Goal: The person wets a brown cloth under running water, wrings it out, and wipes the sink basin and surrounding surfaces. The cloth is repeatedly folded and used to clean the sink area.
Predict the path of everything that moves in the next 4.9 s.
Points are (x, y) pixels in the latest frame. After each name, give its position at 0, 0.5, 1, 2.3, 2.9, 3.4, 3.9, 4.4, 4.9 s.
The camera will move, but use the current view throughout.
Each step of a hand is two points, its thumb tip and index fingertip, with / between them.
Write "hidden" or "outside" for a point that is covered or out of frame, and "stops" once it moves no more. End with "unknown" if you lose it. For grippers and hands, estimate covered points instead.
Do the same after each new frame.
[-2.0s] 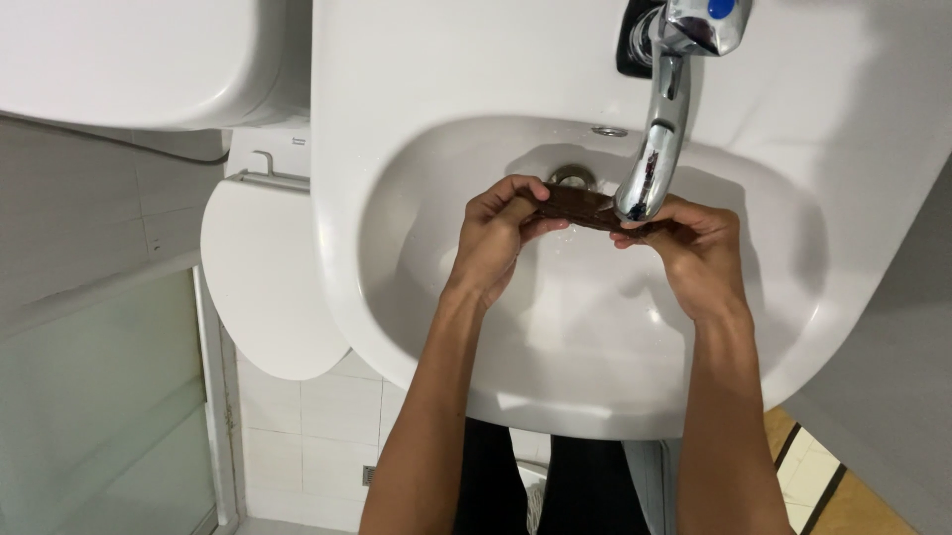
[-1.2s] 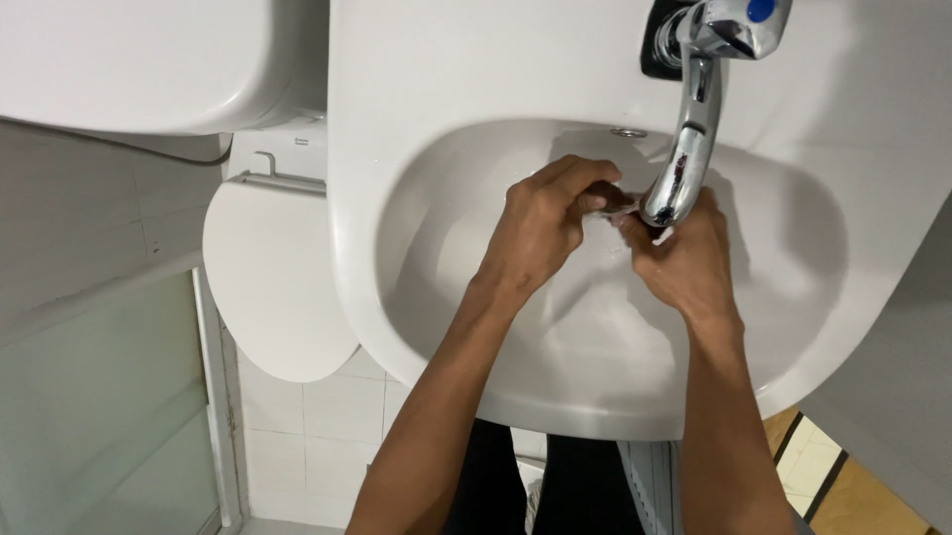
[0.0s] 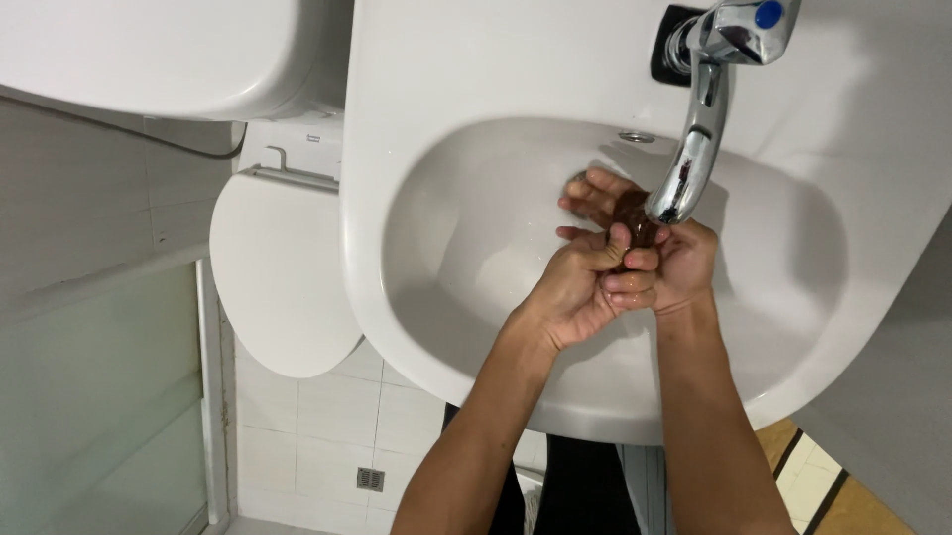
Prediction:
brown cloth: (634, 218) (635, 225) hidden hidden (647, 200) (606, 205) (601, 232) (614, 222) (623, 183)
left hand: (627, 218)/(633, 243) (635, 228)/(635, 235) (626, 250)/(628, 239) (629, 181)/(644, 173) (589, 168)/(601, 157) (531, 177)/(569, 175) (528, 203)/(562, 200) (594, 192)/(573, 155) (627, 190)/(626, 190)
right hand: (658, 209)/(664, 229) (638, 194)/(623, 198) (651, 201)/(631, 210) (748, 220)/(719, 256) (612, 156)/(608, 186) (630, 142)/(588, 157) (611, 186)/(628, 193) (600, 194)/(599, 167) (665, 173)/(650, 158)

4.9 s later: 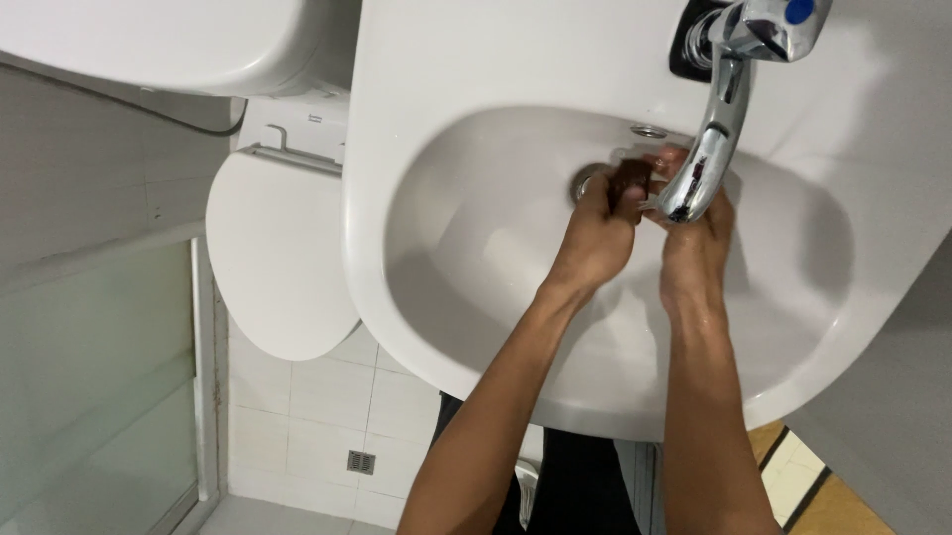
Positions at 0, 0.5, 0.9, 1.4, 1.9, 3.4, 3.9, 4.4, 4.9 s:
brown cloth: (631, 178) (640, 187) (629, 218) (627, 208) (647, 241) (636, 271) (653, 357) (658, 326) (662, 303)
left hand: (635, 186)/(633, 186) (630, 169)/(666, 193) (618, 177)/(651, 221) (642, 222)/(639, 240) (628, 239)/(663, 251) (611, 306)/(613, 290) (646, 334)/(675, 355) (652, 283)/(643, 305) (666, 299)/(649, 296)
right hand: (674, 171)/(660, 155) (684, 189)/(671, 164) (642, 188)/(617, 186) (633, 172)/(609, 175) (682, 228)/(643, 210) (656, 240)/(631, 245) (729, 309)/(703, 325) (657, 245)/(638, 270) (697, 256)/(672, 274)

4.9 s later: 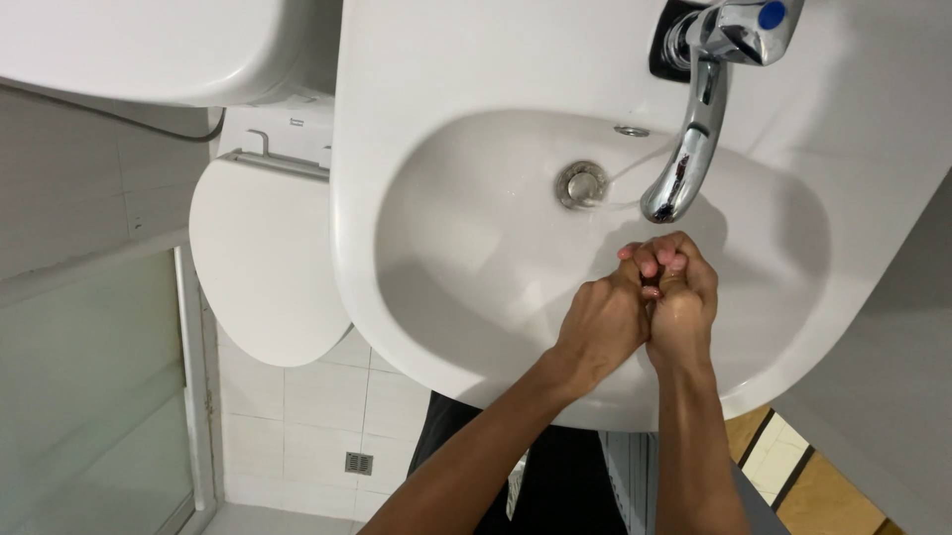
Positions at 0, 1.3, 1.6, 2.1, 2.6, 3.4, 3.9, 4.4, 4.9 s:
brown cloth: (650, 294) (598, 292) (614, 305) (631, 373) hidden hidden (654, 294) (615, 277) (570, 258)
left hand: (654, 290)/(637, 287) (607, 305)/(592, 313) (611, 308)/(626, 335) (623, 361)/(675, 337) (622, 301)/(621, 314) (592, 293)/(592, 292) (628, 302)/(627, 276) (543, 222)/(542, 196) (585, 250)/(576, 227)
right hand: (682, 247)/(659, 265) (812, 135)/(803, 136) (651, 255)/(583, 252) (675, 317)/(673, 349) (637, 253)/(613, 287) (649, 238)/(619, 263) (735, 241)/(705, 252) (636, 236)/(622, 267) (567, 296)/(594, 237)

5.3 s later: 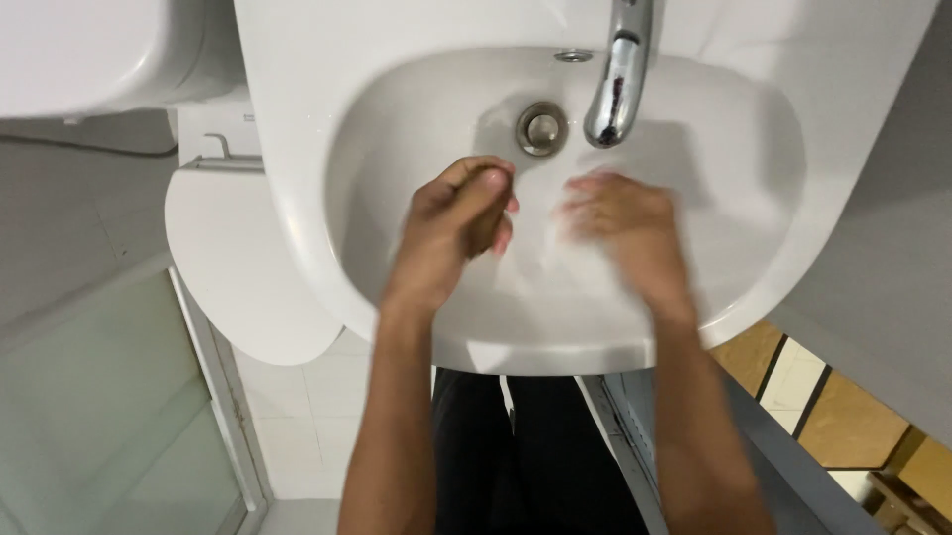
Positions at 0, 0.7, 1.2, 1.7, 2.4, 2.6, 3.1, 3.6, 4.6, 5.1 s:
brown cloth: (485, 226) (478, 252) (484, 254) (474, 279) (492, 243) (493, 292) (493, 275) (508, 262) (556, 277) (537, 289)
left hand: (496, 173)/(512, 170) (488, 253)/(498, 253) (516, 220)/(512, 161) (505, 228)/(509, 157) (515, 249)/(508, 203) (564, 296)/(563, 202) (552, 269)/(519, 216) (514, 259)/(508, 197) (501, 292)/(495, 250) (514, 303)/(519, 282)
right hand: (598, 205)/(574, 189) (570, 265)/(568, 244) (592, 213)/(566, 194) (686, 201)/(632, 178) (598, 266)/(581, 227) (609, 304)/(606, 237) (571, 278)/(560, 237) (601, 293)/(591, 238) (566, 242)/(562, 238) (562, 271)/(600, 227)

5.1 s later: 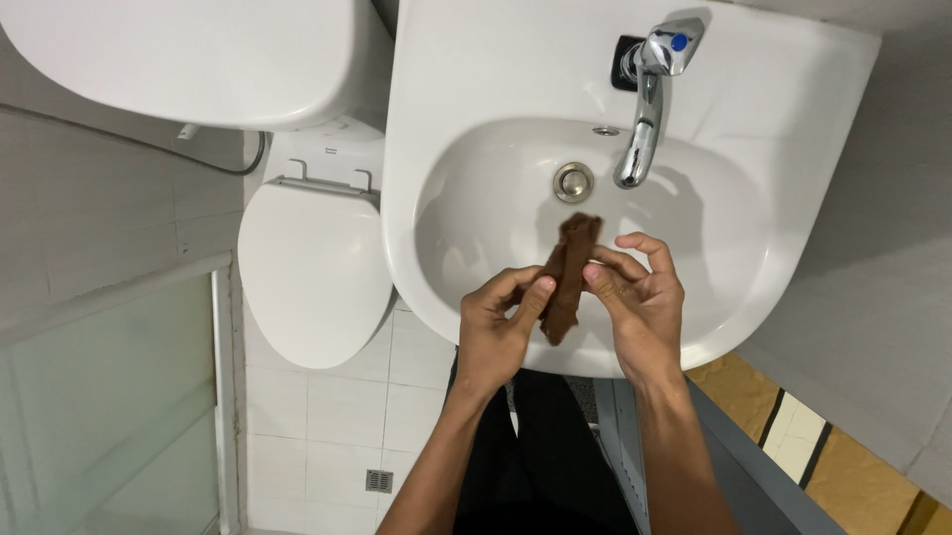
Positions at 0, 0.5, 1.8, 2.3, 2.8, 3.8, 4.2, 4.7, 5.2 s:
brown cloth: (570, 278) (537, 281) (502, 284) (461, 151) (478, 62) (502, 25) (478, 35) (419, 137) (524, 30)
left hand: (555, 282)/(559, 268) (511, 272)/(532, 266) (384, 267)/(392, 252) (315, 114)/(314, 99) (404, 89)/(382, 49) (519, 45)/outside (469, 56)/outside (409, 180)/(375, 145) (531, 44)/outside
right hand: (589, 268)/(617, 241) (553, 297)/(570, 246) (610, 290)/(612, 253) (574, 173)/(571, 102) (510, 151)/(518, 92) (516, 94)/(526, 26) (471, 94)/(478, 28) (433, 201)/(401, 158) (535, 95)/(550, 28)

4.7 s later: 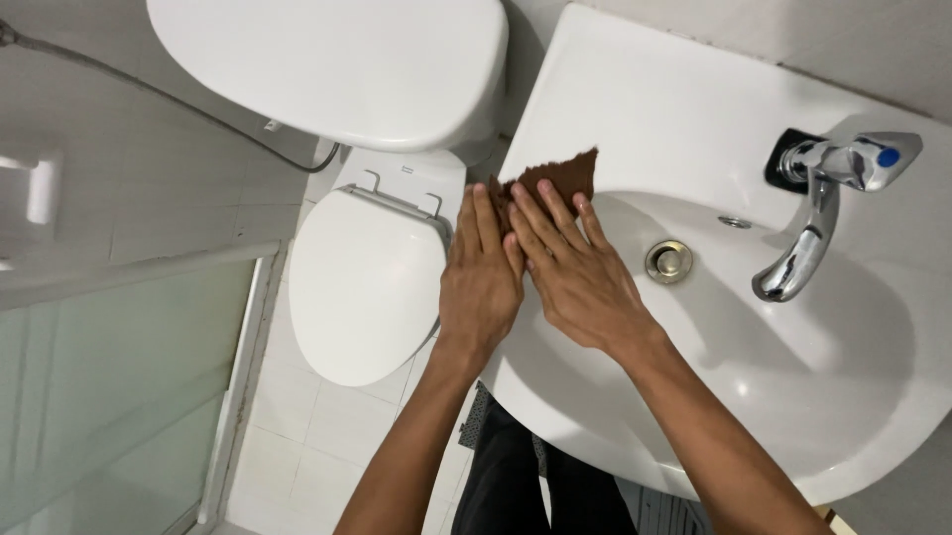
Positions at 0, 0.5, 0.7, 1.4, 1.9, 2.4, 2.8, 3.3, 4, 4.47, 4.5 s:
brown cloth: (533, 190) (678, 103) (698, 110) (565, 139) (499, 327) (506, 285) (532, 372) (552, 387) (522, 337) (537, 344) (534, 343)
left hand: (511, 233)/(480, 187) (681, 118)/(658, 44) (702, 157)/(717, 88) (543, 180)/(521, 122) (501, 373)/(486, 328) (491, 279)/(474, 245) (513, 382)/(496, 349) (527, 404)/(529, 375) (508, 317)/(453, 297) (508, 374)/(504, 342) (503, 382)/(506, 350)
right hand: (531, 261)/(509, 209) (675, 174)/(710, 107) (679, 198)/(723, 136) (571, 263)/(553, 156) (485, 403)/(475, 347) (478, 346)/(499, 282) (521, 438)/(510, 381) (536, 437)/(543, 381) (568, 432)/(577, 369) (545, 407)/(565, 348) (541, 397)/(560, 340)

